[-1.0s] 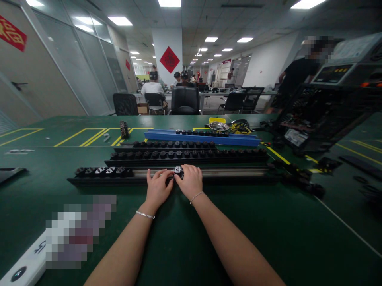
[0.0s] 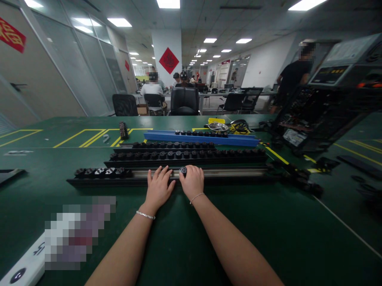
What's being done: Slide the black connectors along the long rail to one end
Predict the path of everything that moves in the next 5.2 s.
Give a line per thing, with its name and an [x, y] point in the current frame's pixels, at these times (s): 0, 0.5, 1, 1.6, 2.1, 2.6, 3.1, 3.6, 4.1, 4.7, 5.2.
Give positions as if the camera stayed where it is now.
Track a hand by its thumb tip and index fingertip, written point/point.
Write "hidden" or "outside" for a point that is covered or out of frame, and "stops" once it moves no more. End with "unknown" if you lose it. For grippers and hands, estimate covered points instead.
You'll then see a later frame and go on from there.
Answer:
black connector with white markings: [183, 171] [187, 171] [190, 170] [193, 170] [197, 170] [201, 170] [204, 170] [206, 170] [208, 170] [212, 170] [215, 170]
right hand: [182, 172]/[184, 169] [185, 172]/[187, 169] [188, 172]/[189, 169] [192, 172]/[193, 169] [195, 172]/[197, 169] [199, 171]/[200, 170] [203, 172]/[204, 169] [204, 172]/[205, 169] [206, 171]/[207, 169] [210, 171]/[211, 169] [213, 171]/[213, 169]

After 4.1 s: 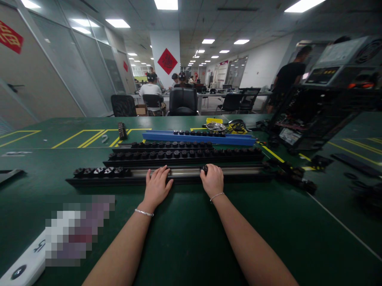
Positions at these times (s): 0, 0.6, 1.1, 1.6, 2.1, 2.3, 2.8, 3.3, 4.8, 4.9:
black connector with white markings: [205, 168] [210, 168] [212, 168] [215, 169] [218, 168] [220, 168] [226, 168] [229, 169] [236, 168] [237, 168]
right hand: [203, 170]/[204, 168] [208, 170]/[208, 168] [210, 170]/[211, 168] [213, 170]/[213, 167] [216, 170]/[217, 167] [218, 170]/[218, 167] [223, 169]/[223, 168] [226, 169]/[226, 169] [234, 170]/[234, 167] [234, 169]/[234, 167]

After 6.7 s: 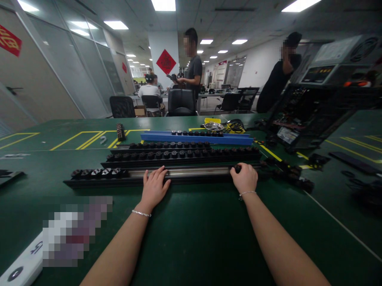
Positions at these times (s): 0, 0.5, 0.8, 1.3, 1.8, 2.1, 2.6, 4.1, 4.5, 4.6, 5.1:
black connector with white markings: [238, 168] [240, 168] [243, 168] [246, 168] [251, 168] [253, 167] [259, 167] [272, 166] [276, 165] [277, 165] hidden
left hand: [169, 180]/[168, 171] [168, 180]/[168, 171] [169, 180]/[168, 171] [168, 180]/[168, 171] [169, 180]/[169, 171] [168, 180]/[169, 171] [168, 180]/[168, 171] [168, 180]/[168, 173] [168, 180]/[167, 177] [168, 180]/[167, 178] [152, 174]/[150, 170]
right hand: [234, 168]/[237, 166] [236, 168]/[239, 166] [238, 167]/[241, 166] [242, 167]/[245, 166] [247, 167]/[251, 166] [249, 167]/[253, 166] [256, 167]/[260, 165] [267, 167]/[270, 165] [269, 166]/[273, 164] [270, 166]/[274, 164] [270, 169]/[270, 166]

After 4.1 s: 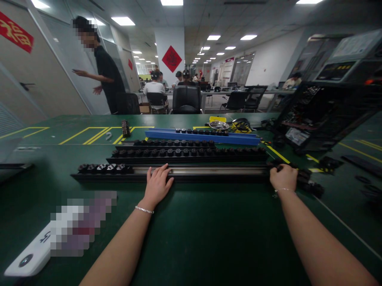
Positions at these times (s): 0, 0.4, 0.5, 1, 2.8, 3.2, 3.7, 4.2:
left hand: [172, 178]/[171, 171] [172, 178]/[171, 175] [172, 178]/[170, 176] [155, 171]/[154, 167] [135, 172]/[132, 168] [137, 172]/[137, 169] [139, 172]/[139, 168] [143, 171]/[143, 168]
right hand: [274, 169]/[277, 167] [277, 168]/[281, 166] [278, 168]/[282, 166] [278, 171]/[277, 168] [273, 174]/[270, 168] [273, 171]/[266, 165] [273, 171]/[269, 167] [274, 171]/[273, 166]

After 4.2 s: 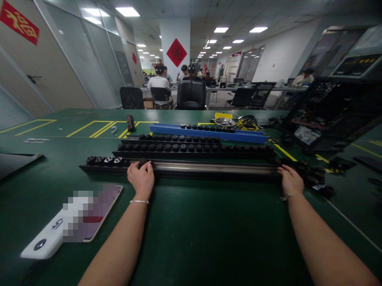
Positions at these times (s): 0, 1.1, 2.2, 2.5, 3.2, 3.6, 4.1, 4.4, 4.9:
black connector with white markings: [142, 164] [147, 163] [154, 164] [155, 164] [159, 164] [161, 164] [163, 164] [165, 164] [168, 163]
left hand: [149, 165]/[149, 162] [154, 165]/[154, 163] [160, 166]/[160, 163] [161, 166]/[161, 163] [165, 167]/[165, 164] [167, 168]/[166, 164] [169, 168]/[169, 164] [171, 169]/[171, 164] [174, 170]/[173, 164]

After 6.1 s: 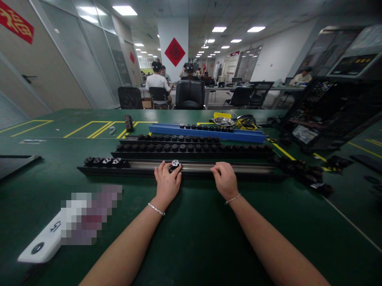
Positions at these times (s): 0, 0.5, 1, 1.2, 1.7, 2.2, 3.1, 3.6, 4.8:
black connector with white markings: [175, 164] [180, 165] [181, 165] [182, 165] [185, 165] [188, 165] [191, 165] [195, 165] [201, 165]
left hand: [179, 173]/[180, 167] [172, 177]/[175, 168] [173, 174]/[173, 164] stops
right hand: [213, 168]/[212, 173] [178, 166]/[183, 159] [180, 166]/[182, 164] [181, 167]/[183, 164] [184, 166]/[186, 163] [186, 166]/[188, 163] [190, 166]/[192, 164] [193, 166]/[194, 164] [199, 166]/[201, 163]

